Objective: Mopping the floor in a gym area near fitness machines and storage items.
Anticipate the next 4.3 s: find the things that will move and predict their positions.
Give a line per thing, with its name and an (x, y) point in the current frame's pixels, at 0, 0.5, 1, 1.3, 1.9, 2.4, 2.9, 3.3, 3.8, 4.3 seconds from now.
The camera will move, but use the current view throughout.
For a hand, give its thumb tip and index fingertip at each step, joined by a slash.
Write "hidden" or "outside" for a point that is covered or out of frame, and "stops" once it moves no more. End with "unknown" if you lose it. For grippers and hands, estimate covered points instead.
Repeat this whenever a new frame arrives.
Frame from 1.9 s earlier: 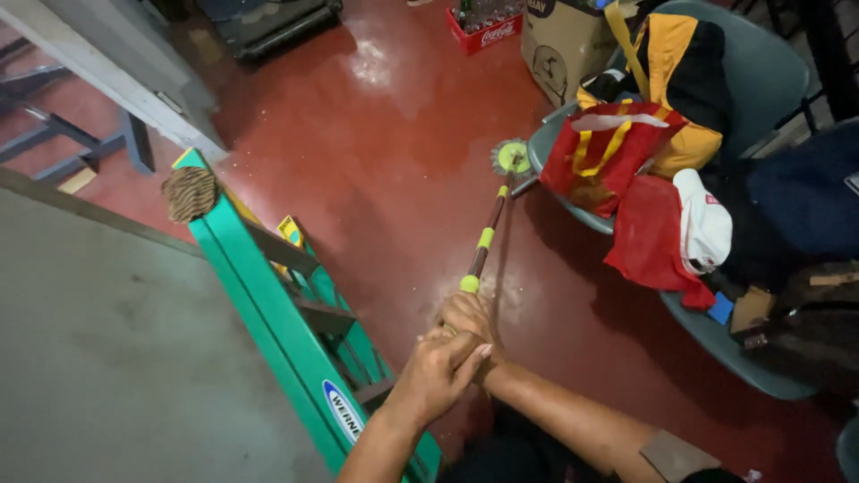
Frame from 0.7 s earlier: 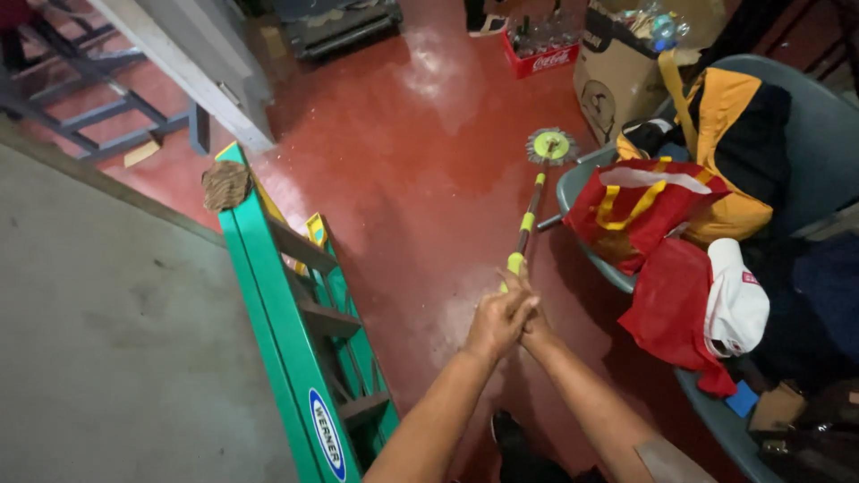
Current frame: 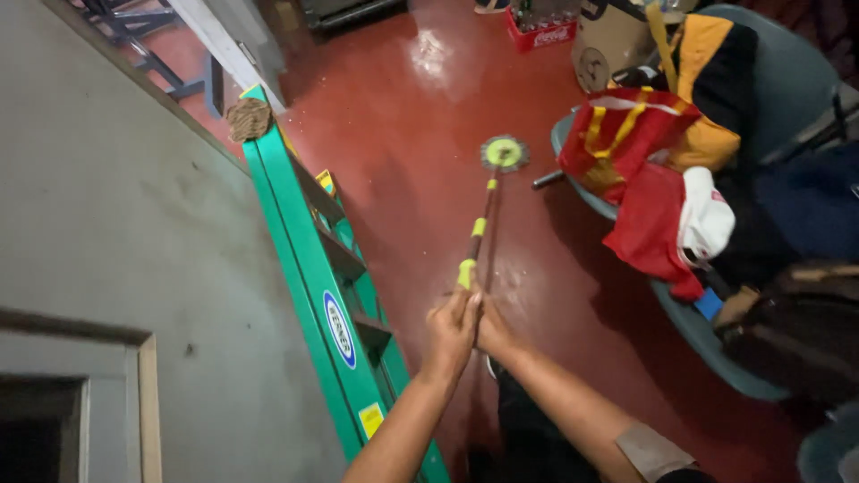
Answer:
lime-green spin mop: (479, 227) (508, 309) (650, 402) (650, 390) (696, 380) (643, 313) (548, 210) (517, 184) (569, 287) (617, 330)
left hand: (478, 296)/(472, 303) (553, 424)/(545, 417) outside outside outside (775, 476)/(744, 400) (629, 310)/(615, 251) (569, 268)/(556, 226) (665, 435)/(637, 350) (706, 447)/(706, 393)
right hand: (451, 307)/(454, 280) (490, 399)/(485, 380) outside outside/(624, 463) (707, 453)/(666, 408) (644, 377)/(609, 341) (548, 291)/(548, 252) (524, 255)/(520, 233) (584, 380)/(569, 360) (639, 392)/(625, 379)

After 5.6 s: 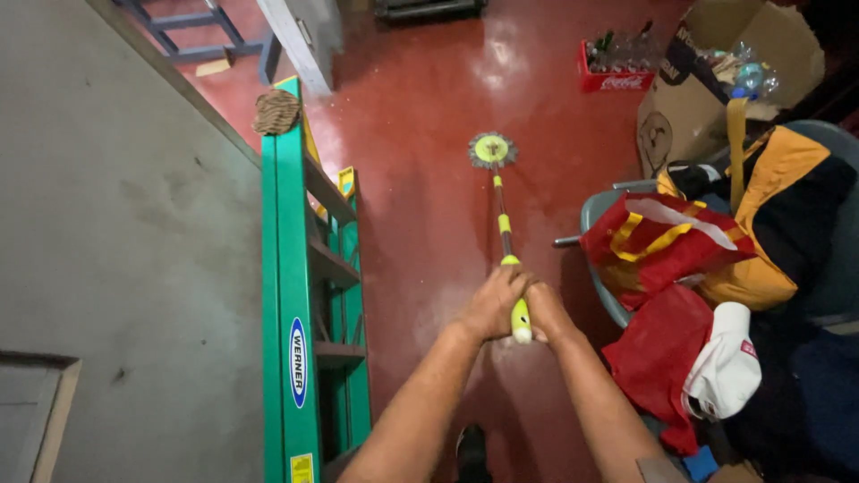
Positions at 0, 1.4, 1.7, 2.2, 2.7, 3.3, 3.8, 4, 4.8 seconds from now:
lime-green spin mop: (503, 223) outside outside outside outside outside hidden outside outside
left hand: (531, 322)/(535, 280) outside outside outside outside unknown
right hand: (517, 287)/(508, 293) outside outside outside outside outside unknown

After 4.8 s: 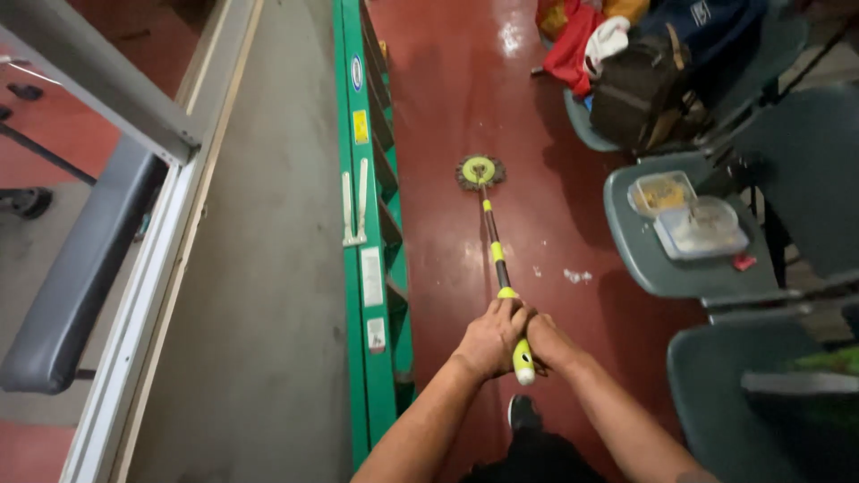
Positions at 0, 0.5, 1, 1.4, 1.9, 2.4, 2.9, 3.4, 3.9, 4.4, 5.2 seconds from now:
lime-green spin mop: (497, 251) (496, 185) (462, 109) (448, 57) outside outside outside outside outside outside (419, 65)
left hand: (534, 361)/(531, 310) (534, 280)/(525, 231) (486, 179)/(485, 143) (466, 111)/(464, 78) (478, 26)/outside outside outside outside outside (456, 34)/outside (425, 124)/(428, 96)
right hand: (518, 307)/(509, 332) (510, 234)/(501, 252) (477, 156)/(474, 180) (459, 109)/(460, 130) (459, 25)/(459, 29) outside outside outside (443, 14)/(439, 11) (442, 30)/(440, 37) (425, 95)/(419, 104)

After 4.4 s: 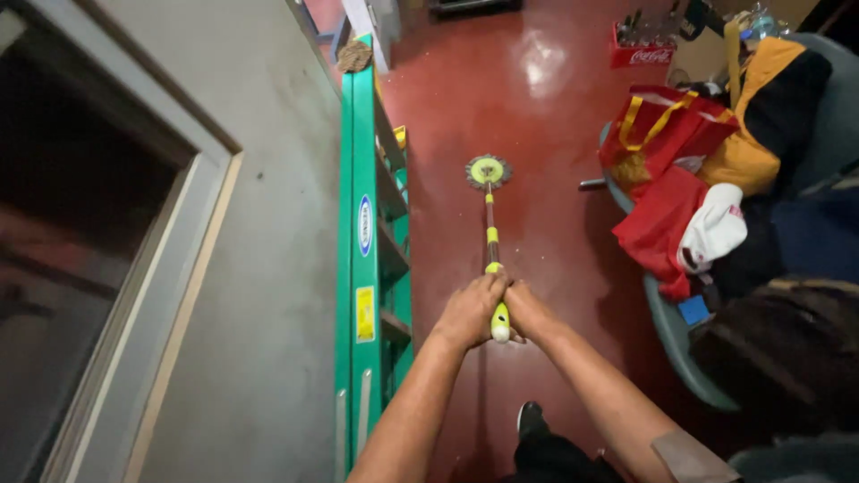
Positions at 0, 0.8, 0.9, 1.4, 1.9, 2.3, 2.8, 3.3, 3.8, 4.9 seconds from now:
lime-green spin mop: (493, 235) (457, 446) (465, 470) (509, 477) (472, 263) (476, 176) (489, 96) (477, 97) (444, 176) (509, 331)
left hand: (516, 333)/(509, 273) outside outside outside (509, 380)/(509, 321) (506, 261)/(506, 213) (511, 166)/(510, 123) (478, 160)/(486, 122) (456, 264)/(455, 218) outside/(570, 418)
right hand: (489, 291)/(485, 292) outside outside outside (480, 318)/(478, 307) (479, 241)/(480, 230) (489, 149)/(488, 130) (467, 171)/(461, 154) (444, 262)/(435, 244) (515, 445)/(493, 393)

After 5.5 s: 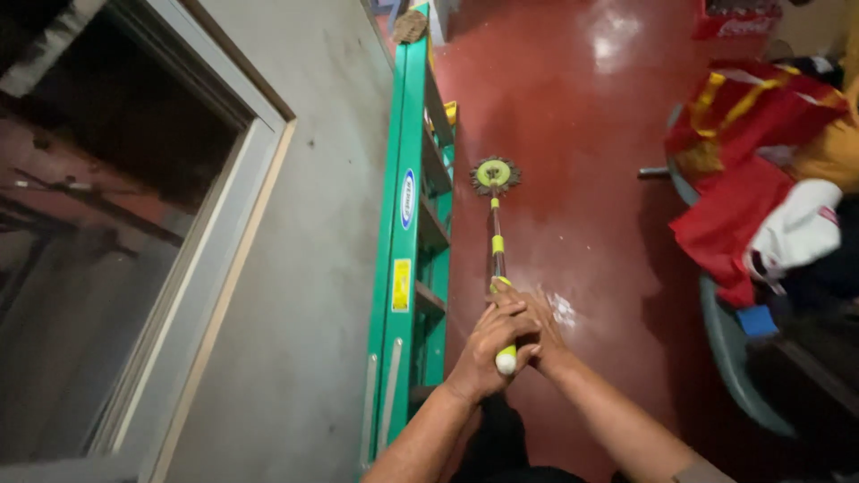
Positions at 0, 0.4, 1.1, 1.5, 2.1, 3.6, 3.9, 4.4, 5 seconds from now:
lime-green spin mop: (498, 244) (454, 168) (446, 76) (443, 41) (425, 97) (491, 379) (457, 468) outside (477, 408)
left hand: (537, 350)/(534, 328) (473, 244)/(471, 231) (453, 120)/(452, 110) (449, 82)/(449, 70) (431, 157)/(431, 140) outside outside outside outside
right hand: (496, 322)/(490, 298) (456, 248)/(452, 229) (446, 146)/(441, 137) (439, 109)/(442, 88) (422, 180)/(420, 158) (492, 466)/(482, 406) outside outside outside/(458, 451)

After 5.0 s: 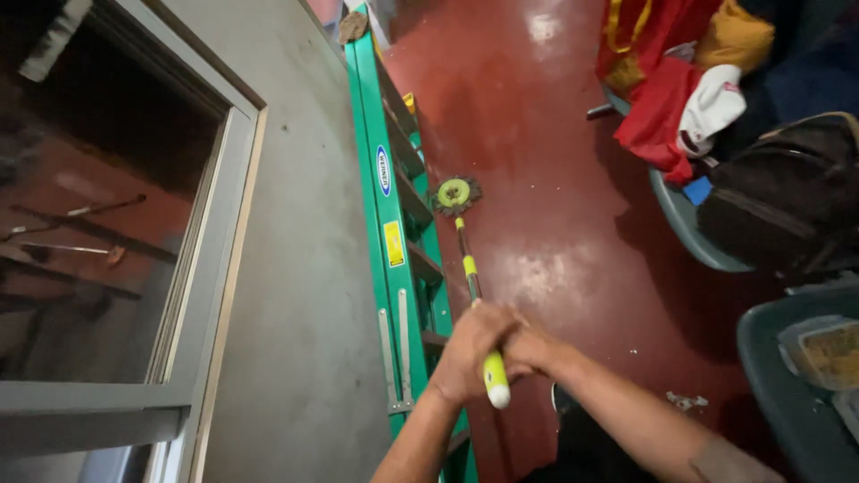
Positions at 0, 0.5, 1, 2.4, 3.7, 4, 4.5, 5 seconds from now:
lime-green spin mop: (470, 266) (460, 201) (430, 145) (423, 141) (437, 350) (454, 380) outside (494, 458)
left hand: (527, 367)/(515, 317) (508, 262)/(492, 231) (462, 190)/(452, 165) (458, 217)/(445, 163) outside/(475, 423) outside/(497, 468) outside outside
right hand: (479, 355)/(466, 327) (474, 281)/(464, 257) (445, 231)/(438, 202) (438, 220)/(433, 209) (461, 402)/(459, 404) (488, 454)/(483, 450) outside outside

